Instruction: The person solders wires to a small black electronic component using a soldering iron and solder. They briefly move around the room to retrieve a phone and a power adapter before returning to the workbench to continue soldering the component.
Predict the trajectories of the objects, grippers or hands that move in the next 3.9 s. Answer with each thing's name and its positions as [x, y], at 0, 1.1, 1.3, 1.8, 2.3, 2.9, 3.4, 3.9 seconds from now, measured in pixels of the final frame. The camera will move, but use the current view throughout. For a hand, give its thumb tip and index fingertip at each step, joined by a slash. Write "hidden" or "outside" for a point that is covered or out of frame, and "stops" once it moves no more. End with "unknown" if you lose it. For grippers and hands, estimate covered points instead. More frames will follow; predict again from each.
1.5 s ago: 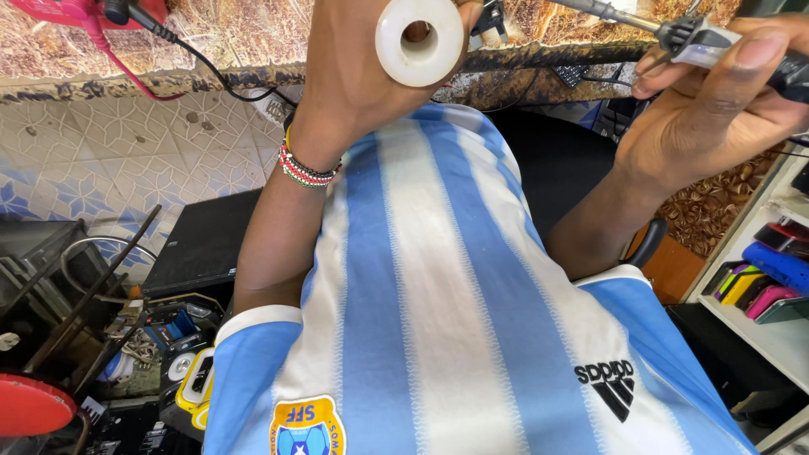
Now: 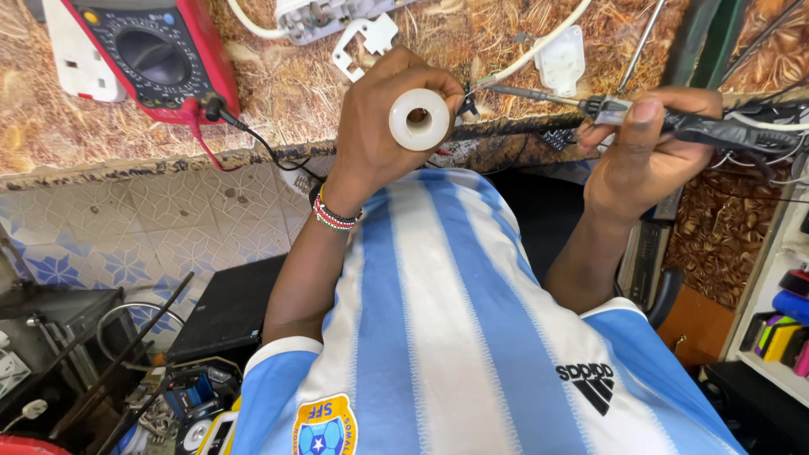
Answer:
white solder wire spool: [418, 120] [394, 122] [389, 123] [399, 129] [426, 121] stops
black-handled soldering iron: [632, 115] [637, 97] [653, 98] [671, 113] [640, 145] [624, 145] [619, 160] [621, 164]
left hand: [463, 105]/[457, 106] [440, 119]/[430, 111] [439, 122]/[432, 105] [446, 123]/[436, 118] [464, 116]/[455, 110] [463, 112]/[459, 110] [464, 112]/[460, 107] [462, 108]/[459, 103]
right hand: [650, 114]/[646, 116] [614, 113]/[646, 84] [645, 115]/[663, 90] [649, 132]/[677, 103] [646, 146]/[646, 149] [616, 139]/[619, 138] [596, 153]/[613, 144] [600, 158]/[614, 146]

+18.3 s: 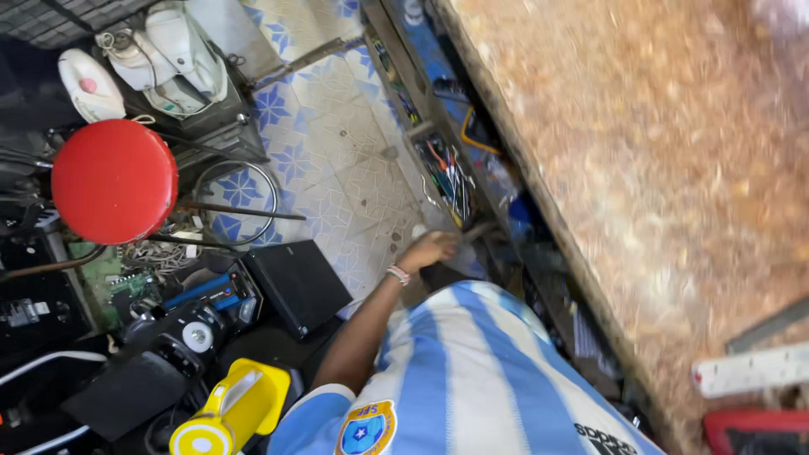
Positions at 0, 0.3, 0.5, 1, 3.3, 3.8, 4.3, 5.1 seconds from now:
left hand: [458, 241]/[464, 246] [304, 212]/[310, 215] [280, 193]/[290, 201] outside outside outside unknown

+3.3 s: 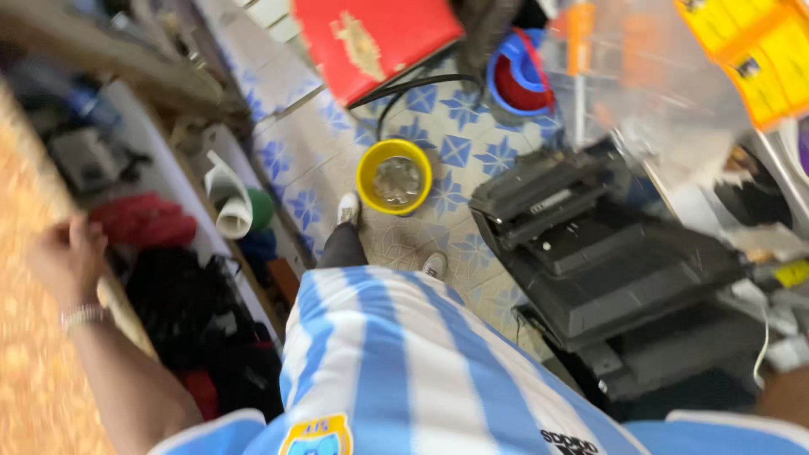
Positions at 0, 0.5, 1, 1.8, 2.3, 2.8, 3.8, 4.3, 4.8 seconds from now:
black mobile phone: hidden hidden [315, 168] [191, 10] outside outside outside hidden hidden
left hand: [84, 208]/[102, 221] [27, 135]/[50, 143] unknown
right hand: outside [779, 299]/[764, 299] [321, 181]/[322, 186] [190, 20]/[205, 24] outside outside outside outside outside

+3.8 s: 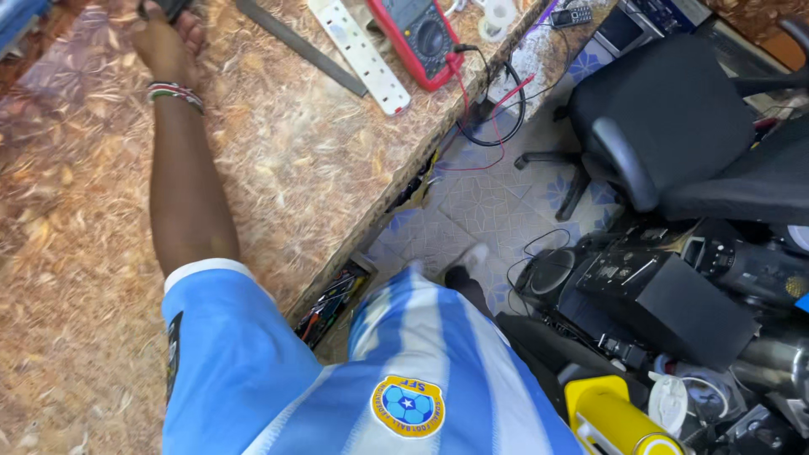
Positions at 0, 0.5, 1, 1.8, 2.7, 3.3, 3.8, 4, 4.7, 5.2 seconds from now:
white solder wire spool: [498, 18] [498, 18] [498, 18] [498, 18] [498, 18] [498, 18] [498, 11] outside outside outside
right hand: [479, 306]/[476, 305] [583, 191]/[579, 195] [596, 107]/[605, 110] outside outside outside outside outside outside outside

